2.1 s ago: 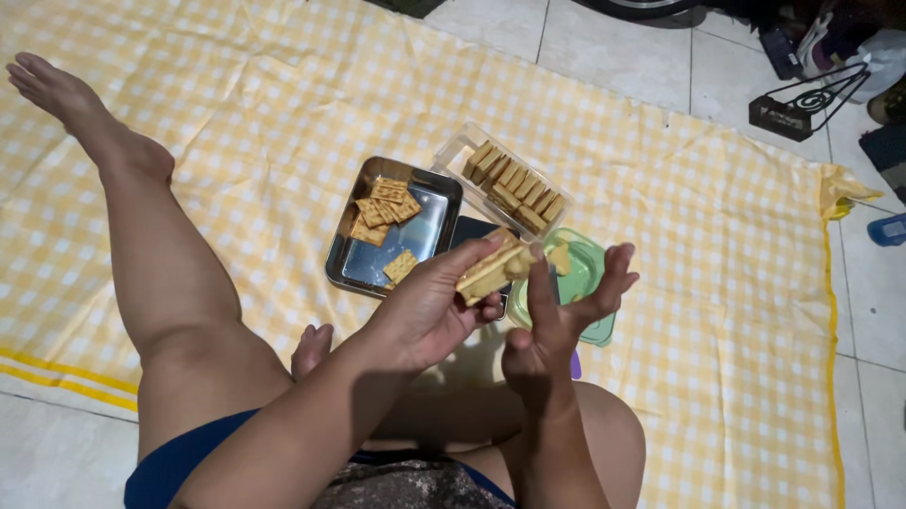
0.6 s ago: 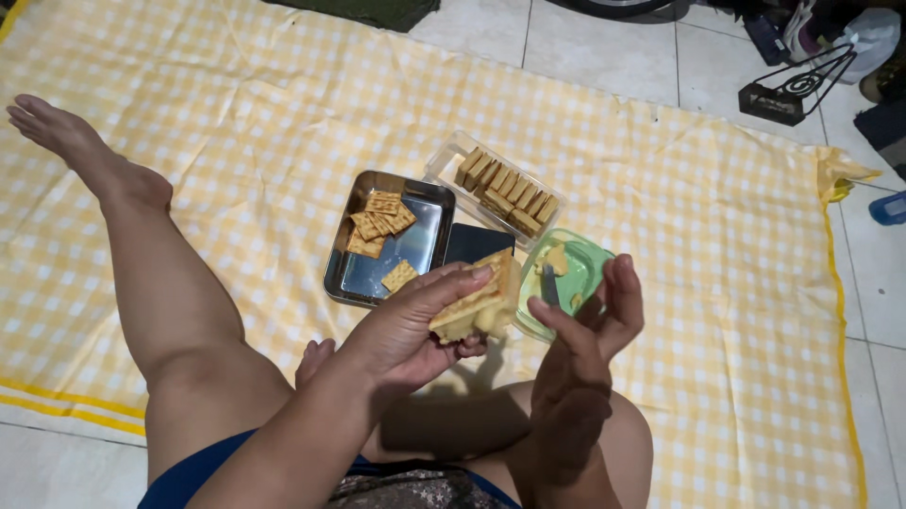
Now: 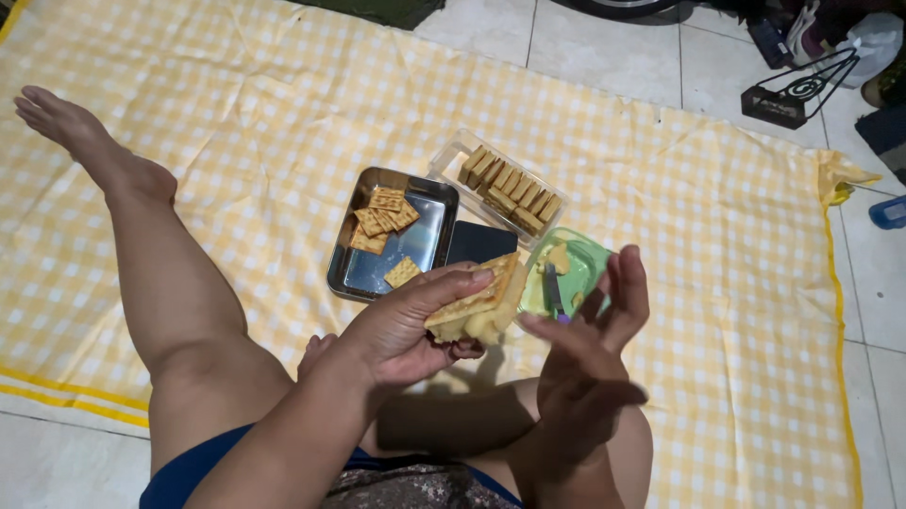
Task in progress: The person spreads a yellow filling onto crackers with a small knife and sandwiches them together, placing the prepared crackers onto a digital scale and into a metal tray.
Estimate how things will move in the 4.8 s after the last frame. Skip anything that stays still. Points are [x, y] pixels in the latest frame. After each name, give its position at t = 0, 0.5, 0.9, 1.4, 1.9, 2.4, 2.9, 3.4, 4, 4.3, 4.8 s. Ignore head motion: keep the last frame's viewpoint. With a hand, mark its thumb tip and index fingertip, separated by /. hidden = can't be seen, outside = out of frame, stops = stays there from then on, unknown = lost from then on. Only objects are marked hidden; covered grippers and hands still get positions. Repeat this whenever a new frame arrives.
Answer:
cracker sandwich with yellow filling: [476, 301] [481, 297] [480, 297] [480, 298] [483, 283] [483, 277] [475, 271] [474, 267] [484, 273] [478, 273] [471, 271]
left hand: [91, 54]/[33, 107] [113, 60]/[42, 111] [72, 70]/[33, 121] [109, 59]/[36, 117] [89, 68]/[34, 118] [83, 67]/[29, 116] [82, 70]/[29, 116] [109, 63]/[34, 113] [96, 68]/[32, 116] [178, 78]/[46, 104] [147, 66]/[42, 105]
right hand: [639, 398]/[524, 338] [588, 341]/[533, 262] [590, 339]/[537, 255] [593, 336]/[515, 274] [577, 355]/[506, 283] [488, 358]/[499, 275] [467, 357]/[483, 270] [460, 358]/[462, 279] [587, 307]/[517, 273] [569, 297]/[508, 273] [486, 346]/[485, 267]

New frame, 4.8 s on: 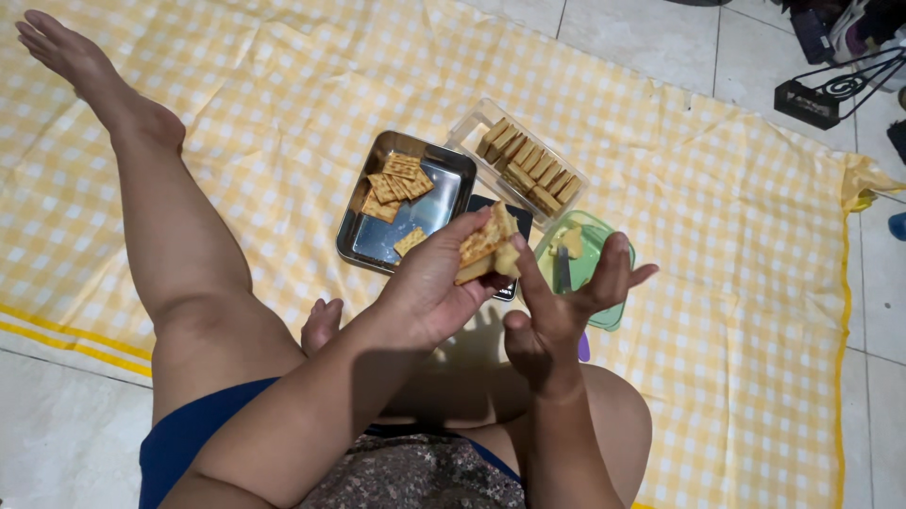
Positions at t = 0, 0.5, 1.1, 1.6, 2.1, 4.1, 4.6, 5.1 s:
left hand: outside/[42, 24] outside/[43, 24] outside/[31, 33] outside/[38, 32] outside/[46, 24] [184, 129]/[79, 20] [171, 132]/[74, 22] [169, 4]/[48, 17]
right hand: [507, 323]/[509, 241] [506, 324]/[496, 246] [609, 296]/[530, 252] [577, 294]/[513, 254] [601, 297]/[547, 252] [607, 281]/[534, 239] [477, 303]/[536, 209] [529, 335]/[549, 235]

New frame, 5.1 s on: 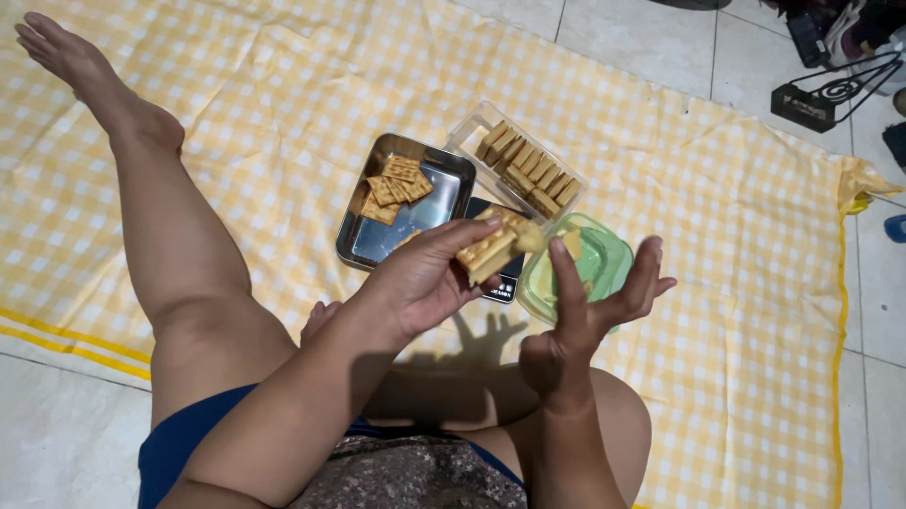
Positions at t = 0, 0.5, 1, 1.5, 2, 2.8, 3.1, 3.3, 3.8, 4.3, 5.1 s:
cracker sandwich with yellow filling: [491, 245] [489, 253] [490, 255] [502, 262] [504, 261] [507, 245] [505, 249] [505, 248] [503, 250] [502, 244] [507, 239]
left hand: [167, 12]/[46, 25] outside/[30, 38] outside/[29, 39] outside/[34, 36] outside/[31, 35] outside/[40, 33] [178, 33]/[164, 87] [517, 216]/[517, 235] [520, 212]/[502, 239] [507, 209]/[505, 228] [521, 216]/[514, 236]
right hand: [528, 345]/[548, 243] [536, 254]/[545, 254] [545, 290]/[536, 272] [638, 320]/[553, 249] [577, 343]/[549, 245] [523, 310]/[499, 259] [623, 286]/[552, 239] [615, 290]/[549, 231] [507, 327]/[529, 239] [521, 347]/[487, 257] [588, 311]/[535, 238]

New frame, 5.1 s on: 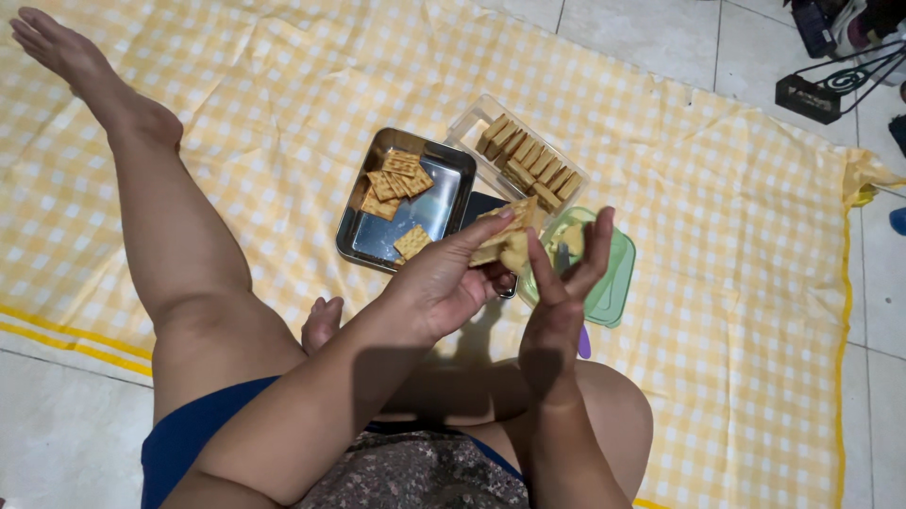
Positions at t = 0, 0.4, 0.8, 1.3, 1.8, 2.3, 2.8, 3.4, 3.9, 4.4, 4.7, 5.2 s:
cracker sandwich with yellow filling: [505, 233] [503, 238] [460, 224] [440, 222] [444, 227] [472, 238] [458, 226] [469, 225] [472, 230] [482, 231] [478, 227] [500, 259]
left hand: [519, 210]/[512, 230] [510, 206]/[506, 224] [467, 207]/[459, 219] [448, 217]/[437, 217] [440, 228]/[436, 224] [465, 234]/[468, 243] [456, 221]/[456, 231] [461, 223]/[468, 229] [462, 228]/[471, 231] [470, 232]/[481, 236] [468, 223]/[474, 229] [494, 287]/[490, 251]
right hand: [586, 305]/[533, 232] [563, 325]/[515, 247] [581, 246]/[581, 225] [540, 293]/[549, 281] [544, 283]/[564, 277] [492, 292]/[510, 235] [485, 293]/[500, 237] [479, 308]/[502, 238] [530, 308]/[515, 243] [469, 310]/[508, 243] [472, 314]/[496, 245] [511, 284]/[591, 214]

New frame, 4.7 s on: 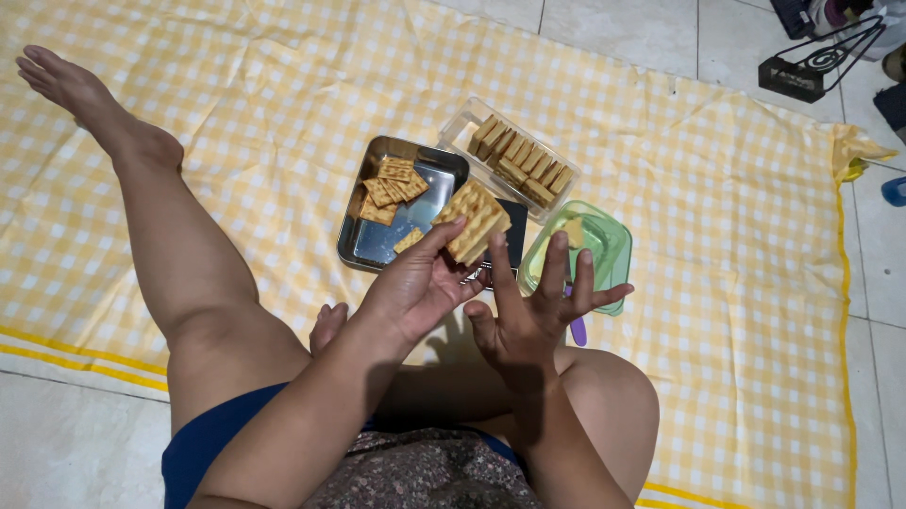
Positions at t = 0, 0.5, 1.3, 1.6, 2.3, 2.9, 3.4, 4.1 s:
cracker sandwich with yellow filling: [473, 222] [496, 251] [511, 262] [499, 265] [506, 263] [504, 253] [505, 253] [500, 246]
left hand: [463, 219]/[470, 224] [493, 278]/[486, 244] [506, 285]/[502, 243] [496, 283]/[495, 247] [503, 282]/[502, 243] [505, 278]/[499, 240] [486, 259]/[495, 241] [479, 252]/[492, 240]
right hand: [472, 304]/[490, 237] [508, 274]/[579, 202] [510, 282]/[587, 210] [520, 305]/[577, 237] [534, 309]/[564, 254] [521, 287]/[578, 231] [505, 297]/[568, 240] [506, 279]/[523, 271]

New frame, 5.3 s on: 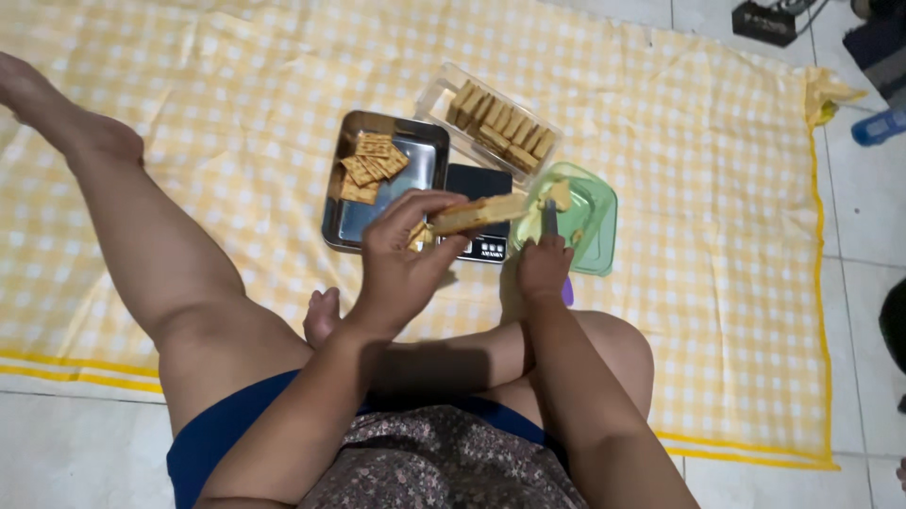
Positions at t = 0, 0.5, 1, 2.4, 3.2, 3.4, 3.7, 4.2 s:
cracker sandwich with yellow filling: [478, 215] [476, 215] [474, 213] [503, 237] [512, 241] [510, 239] [507, 225] [507, 230]
left hand: [470, 230]/[462, 207] [471, 231]/[456, 204] [467, 218]/[453, 211] [495, 254]/[496, 220] [498, 249]/[501, 227] [499, 251]/[502, 223] [514, 251]/[499, 216] [506, 252]/[494, 200]
right hand: [529, 249]/[528, 247] [527, 249]/[532, 252] [520, 222]/[516, 198] [506, 252]/[583, 175] [506, 258]/[582, 182] [507, 252]/[585, 179] [518, 248]/[587, 182] [533, 251]/[581, 206]

